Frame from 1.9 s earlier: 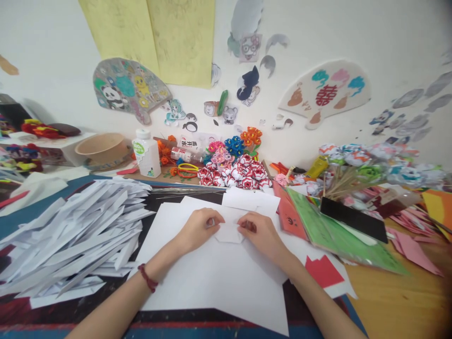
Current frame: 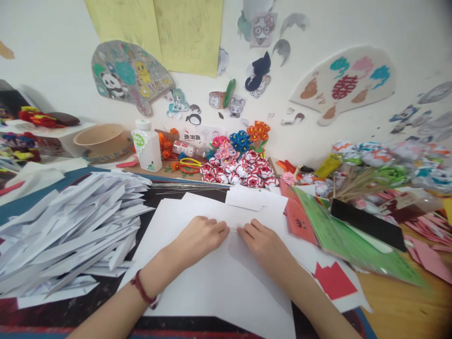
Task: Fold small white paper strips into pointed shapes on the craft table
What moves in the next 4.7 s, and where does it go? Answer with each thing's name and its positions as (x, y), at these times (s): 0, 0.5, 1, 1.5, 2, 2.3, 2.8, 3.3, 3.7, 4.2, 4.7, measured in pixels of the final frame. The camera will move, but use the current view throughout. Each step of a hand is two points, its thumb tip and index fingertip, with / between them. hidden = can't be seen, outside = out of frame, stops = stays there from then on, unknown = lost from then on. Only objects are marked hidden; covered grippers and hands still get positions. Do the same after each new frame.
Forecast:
small white paper strip: (233, 232) (234, 232) (235, 235) (236, 231) (233, 248) (232, 244) (238, 228) (236, 226) (239, 227) (238, 230) (237, 233)
left hand: (221, 236)/(224, 234) (218, 237)/(221, 238) (227, 230)/(228, 229) (231, 230)/(232, 229) (231, 235)/(231, 237) (229, 233)/(227, 236) (225, 217)/(225, 218) (233, 216)/(231, 215) (238, 220)/(236, 219) (231, 227)/(231, 226) (226, 229)/(230, 229)
right hand: (245, 235)/(241, 236) (246, 237)/(242, 238) (249, 237)/(241, 235) (241, 232)/(243, 233) (242, 238)/(247, 244) (242, 239)/(247, 244) (248, 229)/(251, 233) (241, 230)/(243, 231) (244, 225)/(246, 231) (248, 231)/(250, 235) (245, 239)/(246, 235)

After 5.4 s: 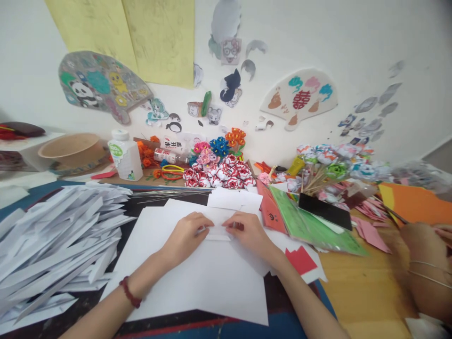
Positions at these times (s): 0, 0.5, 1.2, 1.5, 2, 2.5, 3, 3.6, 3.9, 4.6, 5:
left hand: (206, 229)/(215, 228) (206, 227)/(214, 228) (206, 227)/(212, 229) (205, 226)/(212, 228) (207, 231)/(212, 232) (211, 235)/(209, 236) (210, 239)/(208, 239) (208, 234)/(209, 234) (213, 232)/(211, 228) (211, 231)/(207, 234) (207, 236)/(205, 239)
right hand: (228, 230)/(223, 227) (227, 231)/(226, 231) (229, 228)/(224, 229) (229, 227)/(225, 230) (228, 229)/(226, 234) (225, 233)/(222, 232) (223, 233)/(225, 237) (225, 233)/(223, 236) (225, 230)/(223, 229) (225, 232)/(226, 234) (228, 231)/(229, 237)

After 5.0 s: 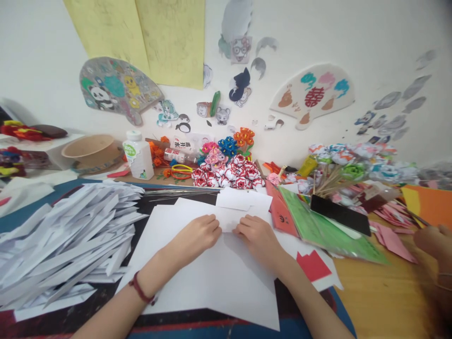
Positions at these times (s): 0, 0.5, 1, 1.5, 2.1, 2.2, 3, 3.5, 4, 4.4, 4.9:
small white paper strip: (227, 230) (226, 236) (228, 233) (230, 237) (51, 197) (55, 197) hidden hidden hidden hidden hidden
small white paper strip: (234, 202) (234, 202) (234, 202) (234, 202) (234, 202) (234, 202) (239, 185) (229, 193) (230, 200) (230, 220) (229, 228)
left hand: (217, 237)/(215, 240) (214, 241)/(215, 242) (224, 234)/(220, 236) (223, 239)/(224, 242) (46, 206)/(47, 207) (47, 207)/(46, 208) (168, 209)/(173, 198) (226, 204)/(224, 198) (232, 211)/(230, 213) stops
right hand: (238, 232)/(238, 239) (242, 240)/(236, 243) (235, 234)/(233, 236) (245, 230)/(239, 238) (243, 200)/(240, 199) (240, 204)/(238, 198) (253, 192)/(251, 190) (228, 209)/(229, 207) (236, 204)/(233, 197) (236, 206)/(235, 211) (236, 208)/(239, 216)

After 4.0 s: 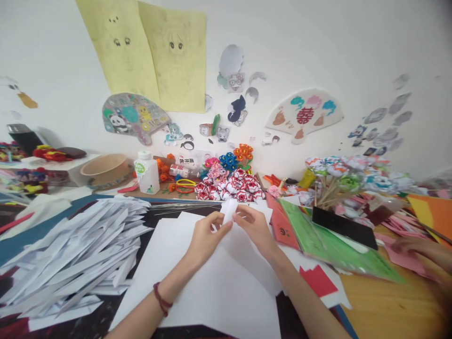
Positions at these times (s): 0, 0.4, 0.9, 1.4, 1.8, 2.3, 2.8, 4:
small white paper strip: (229, 211) (229, 230) (228, 237) (227, 240) (227, 241) (222, 244) (226, 245) (238, 216)
left hand: (231, 222)/(229, 223) (231, 222)/(230, 224) (231, 222)/(230, 227) (232, 223)/(229, 227) (228, 218)/(226, 220) (225, 218)/(225, 222) (229, 220)/(228, 229) (229, 222)/(223, 237)
right hand: (234, 214)/(232, 208) (234, 217)/(234, 221) (234, 218)/(237, 226) (234, 220)/(238, 229) (232, 221)/(233, 228) (229, 224)/(229, 228) (234, 220)/(234, 224) (245, 210)/(237, 203)

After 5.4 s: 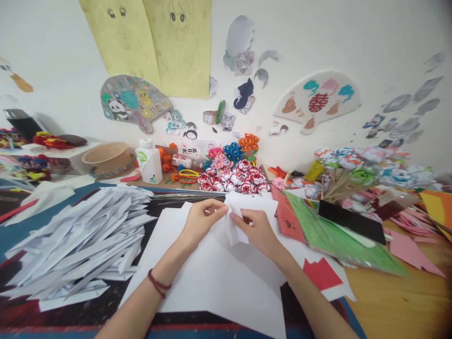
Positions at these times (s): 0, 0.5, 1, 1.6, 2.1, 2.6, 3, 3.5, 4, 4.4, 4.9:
small white paper strip: (237, 227) (240, 233) (241, 235) (242, 233) (243, 232) (244, 234) (245, 231) (240, 201) (240, 198) (233, 198) (239, 195)
left hand: (229, 207)/(228, 210) (229, 212)/(228, 215) (229, 213)/(227, 215) (229, 211)/(228, 215) (229, 210)/(230, 218) (230, 213)/(229, 221) (230, 214)/(229, 221) (228, 206)/(224, 209) (229, 217)/(233, 202) (227, 217)/(233, 219) (232, 210)/(229, 214)

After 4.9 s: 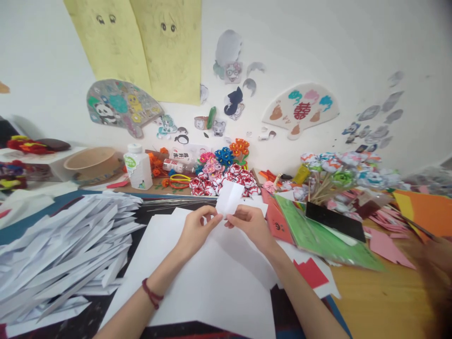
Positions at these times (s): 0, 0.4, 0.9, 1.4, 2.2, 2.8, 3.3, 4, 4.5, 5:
small white paper strip: (229, 200) (231, 200) (231, 201) (231, 201) (229, 200) (230, 202) (233, 202) (231, 203) (234, 206) (223, 233)
left hand: (222, 215)/(220, 219) (222, 214)/(219, 223) (223, 215)/(219, 225) (221, 215)/(219, 223) (220, 216)/(221, 223) (219, 215)/(220, 221) (227, 219)/(222, 230) (221, 215)/(220, 223) (225, 218)/(222, 228) (214, 219)/(220, 212)
right hand: (229, 216)/(226, 215) (228, 217)/(223, 218) (228, 217)/(225, 218) (227, 217)/(225, 219) (227, 217)/(225, 217) (227, 219)/(226, 220) (229, 217)/(229, 219) (228, 218)/(227, 220) (234, 210)/(231, 212) (223, 220)/(226, 230)

